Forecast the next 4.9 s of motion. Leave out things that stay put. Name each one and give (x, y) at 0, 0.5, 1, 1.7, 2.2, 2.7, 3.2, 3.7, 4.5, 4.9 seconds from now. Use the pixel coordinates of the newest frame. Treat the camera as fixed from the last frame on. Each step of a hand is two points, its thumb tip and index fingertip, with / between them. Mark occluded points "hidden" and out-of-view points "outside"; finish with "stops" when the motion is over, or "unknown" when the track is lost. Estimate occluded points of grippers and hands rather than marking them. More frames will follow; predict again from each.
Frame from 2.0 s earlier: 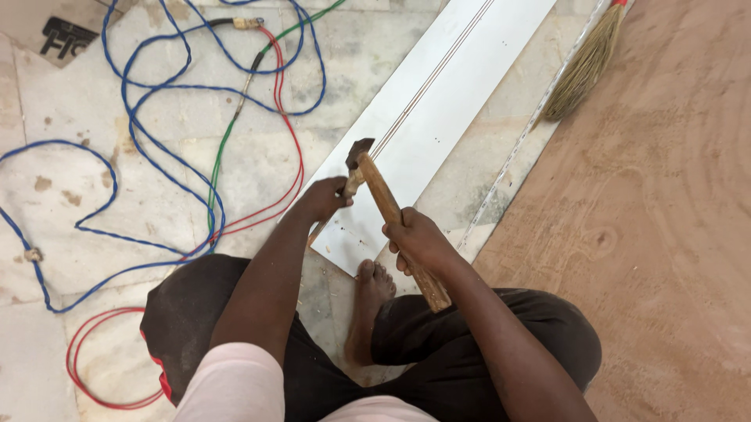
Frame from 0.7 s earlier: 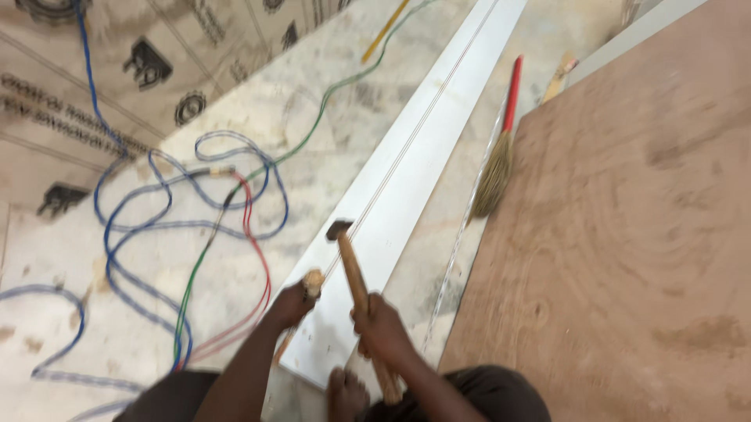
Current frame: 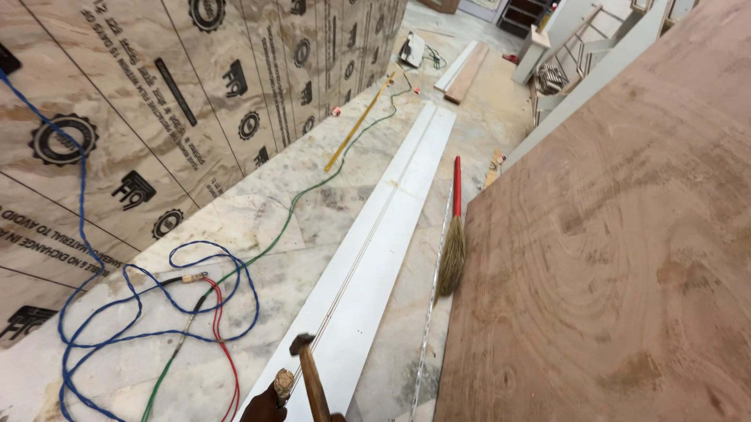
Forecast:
wooden-handled hammer: (319, 404) outside (322, 405) (321, 403) (321, 404) (319, 406) (322, 401) (331, 377) (316, 398) (326, 381)
wooden-handled chisel: (280, 390) outside (284, 366) (290, 369) (287, 368) (290, 371) (289, 371) (289, 367) (293, 357) (293, 358)
left hand: (287, 390)/(283, 378) (297, 361)/(291, 349) (295, 379)/(288, 369) (296, 383)/(289, 377) (293, 382)/(287, 376) (295, 384)/(289, 379) (295, 384)/(289, 378) (295, 381)/(289, 375) (298, 377)/(294, 361) (299, 373)/(294, 357)
right hand: (323, 412)/(329, 414) outside outside outside outside outside (314, 421)/(320, 419) (325, 413)/(332, 408) (315, 416)/(322, 421) (323, 398)/(327, 405)

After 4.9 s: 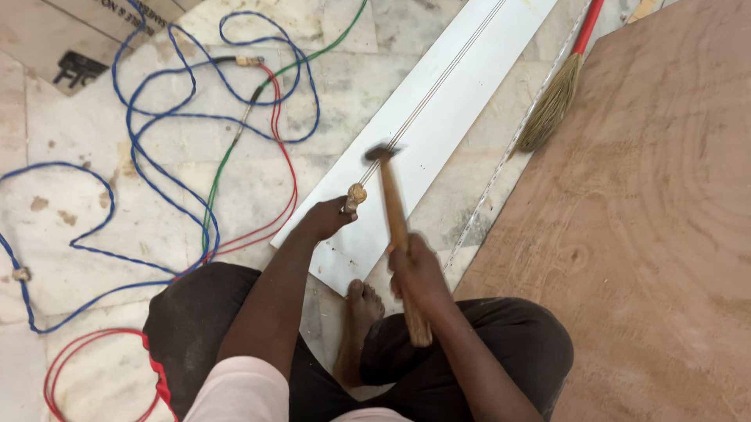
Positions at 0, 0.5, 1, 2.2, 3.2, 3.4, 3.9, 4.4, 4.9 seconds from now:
wooden-handled hammer: (399, 232) (393, 243) (419, 209) (419, 208) (407, 213) (390, 233) (410, 207) (376, 243) (415, 208)
wooden-handled chisel: (352, 202) (354, 206) (359, 198) (357, 200) (352, 198) (347, 197) (353, 197) (336, 223) (349, 205)
left hand: (357, 217)/(352, 202) (357, 219)/(352, 207) (362, 215)/(357, 202) (359, 215)/(348, 211) (354, 212)/(344, 208) (352, 212)/(344, 207) (353, 213)/(344, 208) (341, 238)/(334, 230) (345, 223)/(349, 215)
right hand: (394, 248)/(397, 254) (388, 243)/(392, 249) (401, 234)/(405, 238) (401, 228)/(403, 233) (391, 228)/(393, 234) (383, 236)/(386, 242) (391, 223)/(392, 234) (373, 244)/(376, 250) (404, 213)/(405, 221)

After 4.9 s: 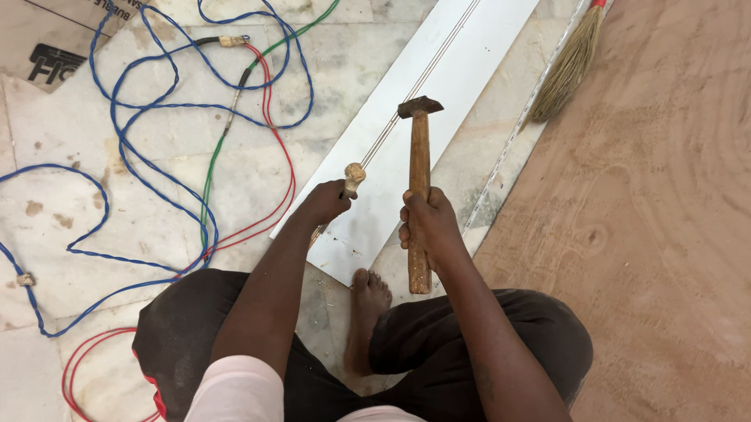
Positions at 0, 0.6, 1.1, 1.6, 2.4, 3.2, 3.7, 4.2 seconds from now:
wooden-handled hammer: (419, 185) (402, 186) (399, 197) (400, 203) (415, 198) (433, 170) (405, 180) (417, 178)
wooden-handled chisel: (351, 184) (339, 186) (337, 190) (335, 188) (356, 179) (348, 181) (350, 182) (355, 181)
left hand: (348, 203)/(352, 194) (345, 209)/(341, 193) (344, 211)/(336, 197) (345, 209)/(336, 194) (355, 206)/(349, 192) stops
right hand: (407, 191)/(408, 199) (389, 197)/(392, 204) (388, 212)/(393, 221) (388, 234)/(397, 238) (400, 218)/(404, 225) (417, 188)/(420, 194) (396, 198)/(402, 206) (404, 200)/(409, 206)

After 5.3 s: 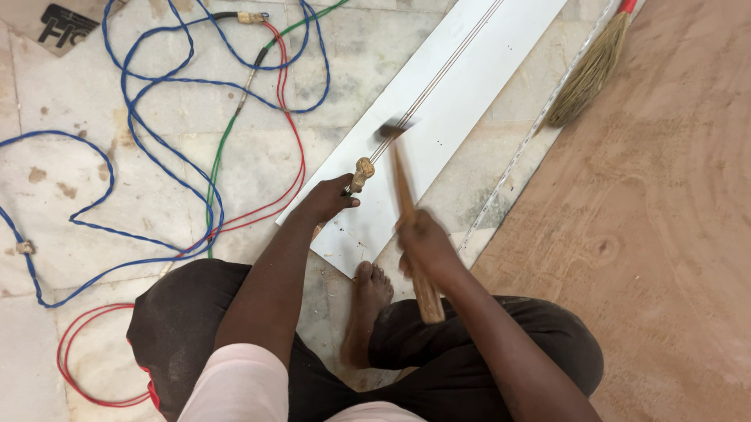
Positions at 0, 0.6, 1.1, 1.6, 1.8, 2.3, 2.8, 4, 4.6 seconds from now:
wooden-handled hammer: (406, 211) (394, 209) (411, 196) (409, 189) (419, 188) (414, 192) (406, 200) (424, 187) (420, 188)
left hand: (357, 203)/(354, 187) (358, 203)/(353, 188) (356, 201)/(351, 188) (352, 201)/(347, 189) (354, 199)/(350, 186) (353, 201)/(349, 188) (351, 203)/(347, 190) (360, 194)/(356, 171) (361, 193)/(357, 174)
right hand: (400, 220)/(403, 226) (391, 219)/(394, 228) (403, 212)/(406, 217) (400, 207)/(404, 212) (409, 199)/(412, 205) (405, 204)/(409, 211) (394, 219)/(399, 222) (414, 202)/(416, 207) (410, 204)/(413, 211)

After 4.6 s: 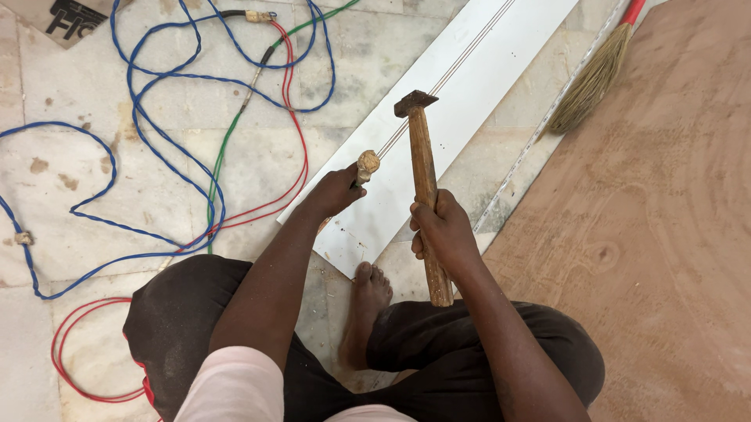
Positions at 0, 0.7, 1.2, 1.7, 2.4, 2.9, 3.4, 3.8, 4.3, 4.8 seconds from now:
wooden-handled hammer: (425, 188) (424, 187) (433, 193) (554, 142) (467, 177) (460, 185) (470, 176) (443, 201) (489, 164) (431, 204)
right hand: (414, 204)/(418, 210) (413, 204)/(416, 209) (418, 226)/(423, 230) (475, 216)/(478, 203) (449, 213)/(453, 212) (441, 224)/(443, 223) (449, 218)/(447, 218) (437, 223)/(438, 230) (454, 203)/(452, 212) (421, 216)/(426, 222)

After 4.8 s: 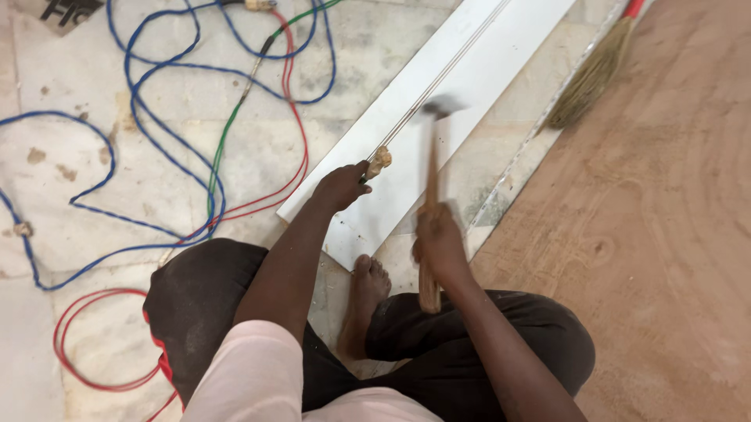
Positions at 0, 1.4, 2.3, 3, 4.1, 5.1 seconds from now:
wooden-handled hammer: (432, 197) (436, 176) (428, 176) (403, 214) (416, 202) (397, 213)
wooden-handled chisel: (374, 168) (359, 163) (357, 169) (353, 177) (363, 153) (352, 174)
left hand: (370, 190)/(366, 174) (364, 184)/(355, 171) (360, 188)/(354, 175) (357, 191)/(350, 176) (362, 178)/(355, 162) (354, 188)/(349, 174)
right hand: (422, 208)/(426, 214) (423, 190)/(424, 198) (416, 196)/(416, 203) (400, 227)/(411, 231) (405, 216)/(407, 224) (398, 218)/(400, 227)

